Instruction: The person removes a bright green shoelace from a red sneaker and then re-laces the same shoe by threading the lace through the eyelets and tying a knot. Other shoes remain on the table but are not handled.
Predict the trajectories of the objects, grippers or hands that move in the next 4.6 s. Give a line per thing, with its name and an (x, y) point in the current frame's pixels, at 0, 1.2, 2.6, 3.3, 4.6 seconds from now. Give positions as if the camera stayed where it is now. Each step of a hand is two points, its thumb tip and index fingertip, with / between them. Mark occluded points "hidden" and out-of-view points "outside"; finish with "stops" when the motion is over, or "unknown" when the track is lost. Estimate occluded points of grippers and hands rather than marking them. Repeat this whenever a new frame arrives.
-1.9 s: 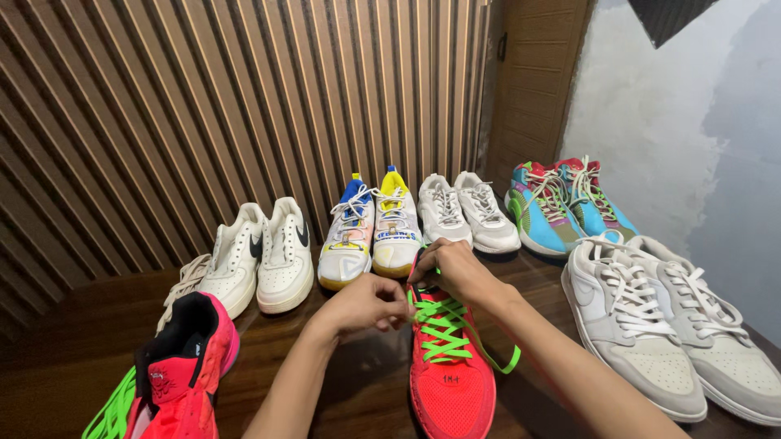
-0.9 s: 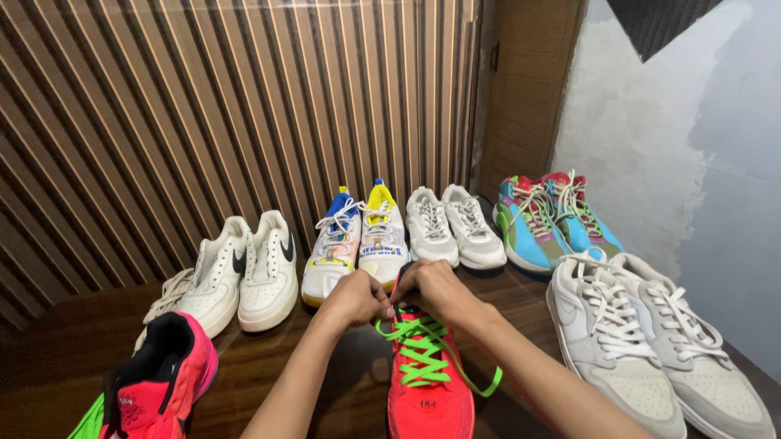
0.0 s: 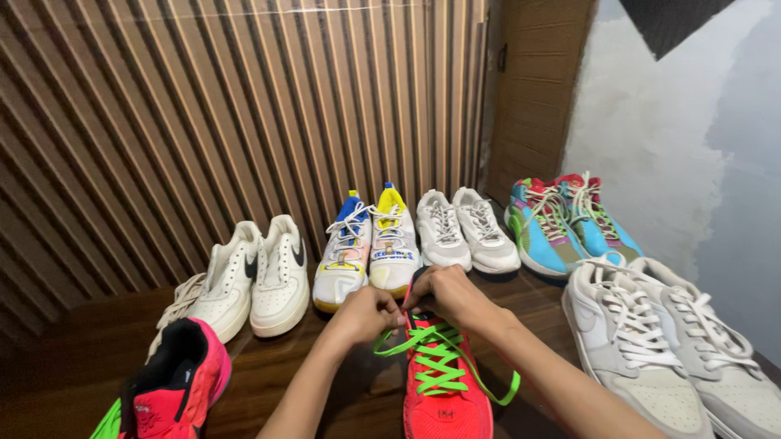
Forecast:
bright green shoelace: (434, 357) (432, 360) (452, 375) (452, 381) (459, 383)
left hand: (402, 322)/(396, 323) (375, 384)/(372, 375) (457, 333)/(455, 328) (479, 352)/(468, 350) (474, 335)/(467, 326)
right hand: (422, 308)/(410, 301) (419, 308)/(406, 302) (462, 313)/(458, 303) (461, 313)/(455, 302) (463, 312)/(455, 297)

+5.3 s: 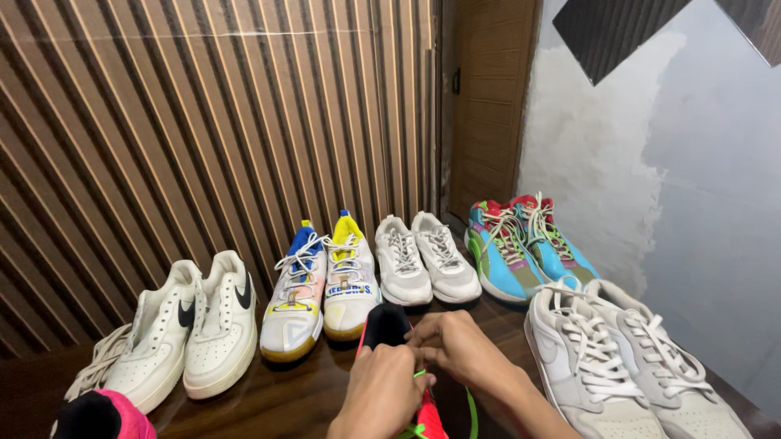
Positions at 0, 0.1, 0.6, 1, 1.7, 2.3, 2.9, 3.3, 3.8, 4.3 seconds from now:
bright green shoelace: (421, 429) (418, 430) (415, 437) (401, 413) outside (427, 435) (372, 393) (408, 418) (406, 419) (401, 420)
red sneaker with black lining: (421, 396) (420, 399) (413, 414) (406, 414) (408, 419) (419, 427) (400, 418) stops
left hand: (432, 381)/(419, 373) (433, 381)/(418, 370) (431, 390)/(420, 386) (388, 368)/(378, 350) (449, 397)/(439, 392) (438, 364)/(421, 364) (452, 405)/(437, 404) (412, 353)/(411, 340) (413, 377)/(417, 336) (385, 347)/(392, 331)
right hand: (417, 355)/(412, 341) (419, 355)/(412, 341) (421, 354)/(411, 341) (416, 353)/(408, 340) (426, 353)/(414, 338) (429, 350)/(415, 335) (422, 352)/(413, 339) (432, 370)/(441, 360) (454, 379)/(455, 375) (447, 366)/(440, 351)

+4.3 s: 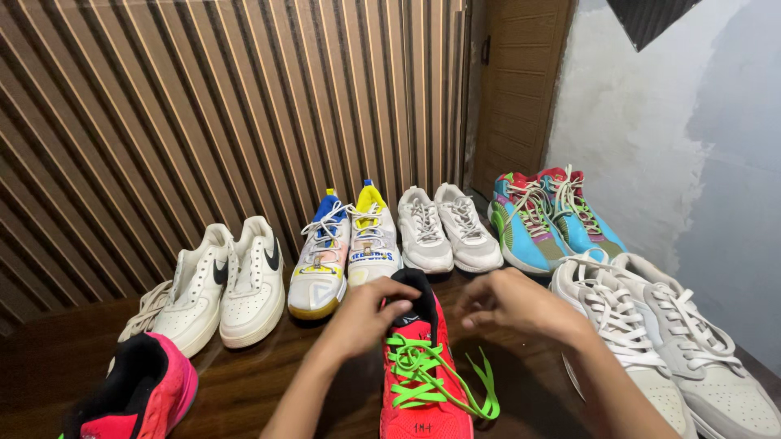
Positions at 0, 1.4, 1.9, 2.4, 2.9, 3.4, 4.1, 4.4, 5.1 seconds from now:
bright green shoelace: (422, 374) (411, 381) (407, 387) (408, 377) (412, 373) stops
left hand: (408, 307)/(416, 294) (388, 320)/(392, 311) (387, 318)/(389, 309) (389, 319)/(388, 310) (393, 346)/(373, 346) (317, 360)/(308, 365) (371, 343)/(357, 341) (341, 360)/(334, 361) (365, 345)/(351, 342)
right hand: (469, 327)/(462, 314) (405, 358)/(414, 351) (387, 354)/(390, 338) (418, 365)/(411, 355) (410, 324)/(383, 301) (425, 329)/(383, 309) stops

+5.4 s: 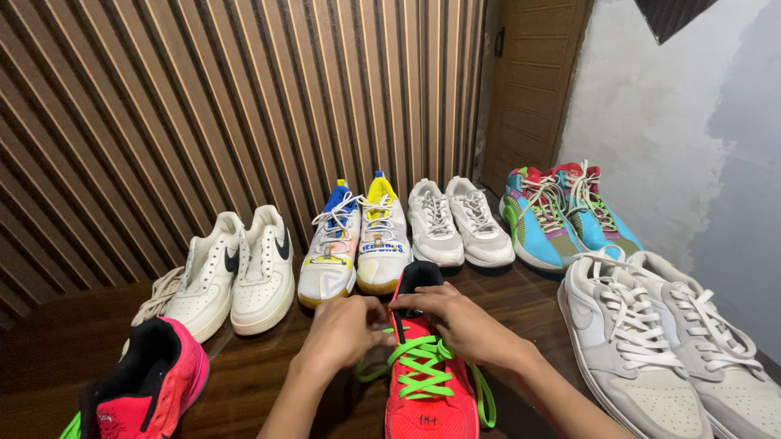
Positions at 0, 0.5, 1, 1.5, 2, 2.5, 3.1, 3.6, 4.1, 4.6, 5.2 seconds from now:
bright green shoelace: (422, 367) (423, 366) (424, 367) (431, 368) (440, 378) (445, 377) (454, 385) (455, 401) (431, 378) stops
left hand: (392, 337)/(378, 326) (374, 333)/(366, 334) (396, 326)/(394, 305) (426, 335)/(433, 325) (452, 349)/(439, 334) (448, 358)/(449, 342) (457, 349)/(445, 346) (458, 381)/(453, 372) (445, 308)/(457, 290) (445, 308)/(453, 296) (444, 307)/(452, 298)
right hand: (428, 326)/(395, 303) (431, 327)/(397, 303) (439, 301)/(423, 281) (464, 353)/(462, 345) (470, 332)/(468, 317) (459, 333)/(441, 305) (462, 327)/(439, 301) (459, 332)/(440, 301) (460, 350)/(468, 339) (498, 359)/(494, 343) (480, 347)/(482, 337)

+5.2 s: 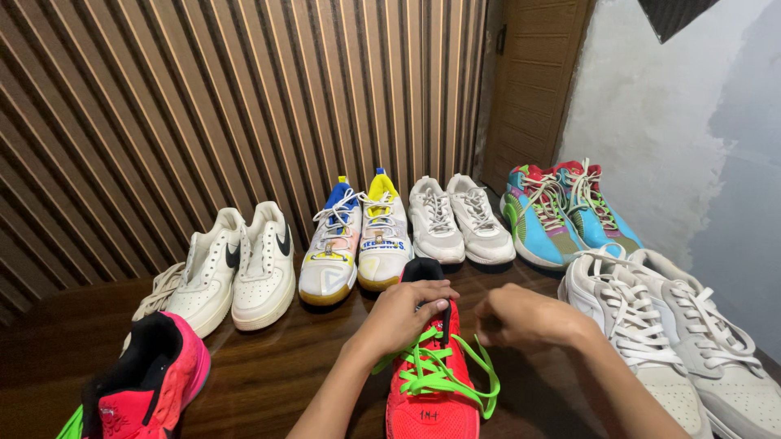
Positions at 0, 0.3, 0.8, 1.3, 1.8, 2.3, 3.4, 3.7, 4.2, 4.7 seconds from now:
left hand: (445, 304)/(453, 295) (445, 306)/(453, 296) (445, 306)/(453, 296) (444, 306)/(452, 296) (445, 306)/(454, 297) (444, 304)/(454, 294) (444, 306)/(452, 294) (443, 302)/(453, 285) (389, 319)/(388, 307) (396, 353)/(396, 340)
right hand: (481, 344)/(483, 334) (466, 349)/(474, 342) (484, 354)/(481, 337) (455, 339)/(470, 327) (513, 335)/(516, 331) (469, 352)/(467, 331) (542, 356)/(538, 350) (523, 348)/(515, 330) (434, 323)/(413, 304) (439, 337)/(392, 311)

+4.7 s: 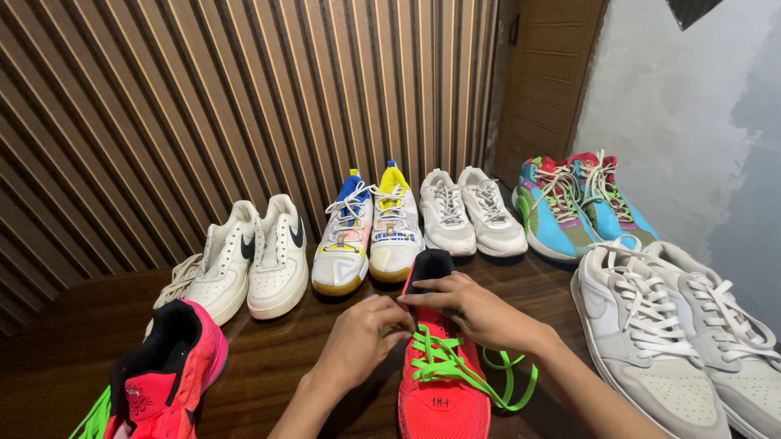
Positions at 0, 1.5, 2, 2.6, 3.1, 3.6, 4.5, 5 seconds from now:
left hand: (408, 339)/(408, 326) (413, 323)/(396, 324) (396, 351)/(377, 351) (418, 336)/(396, 333) (366, 352)/(358, 349) (399, 335)/(384, 325) (343, 351)/(330, 349) (410, 331)/(399, 320)

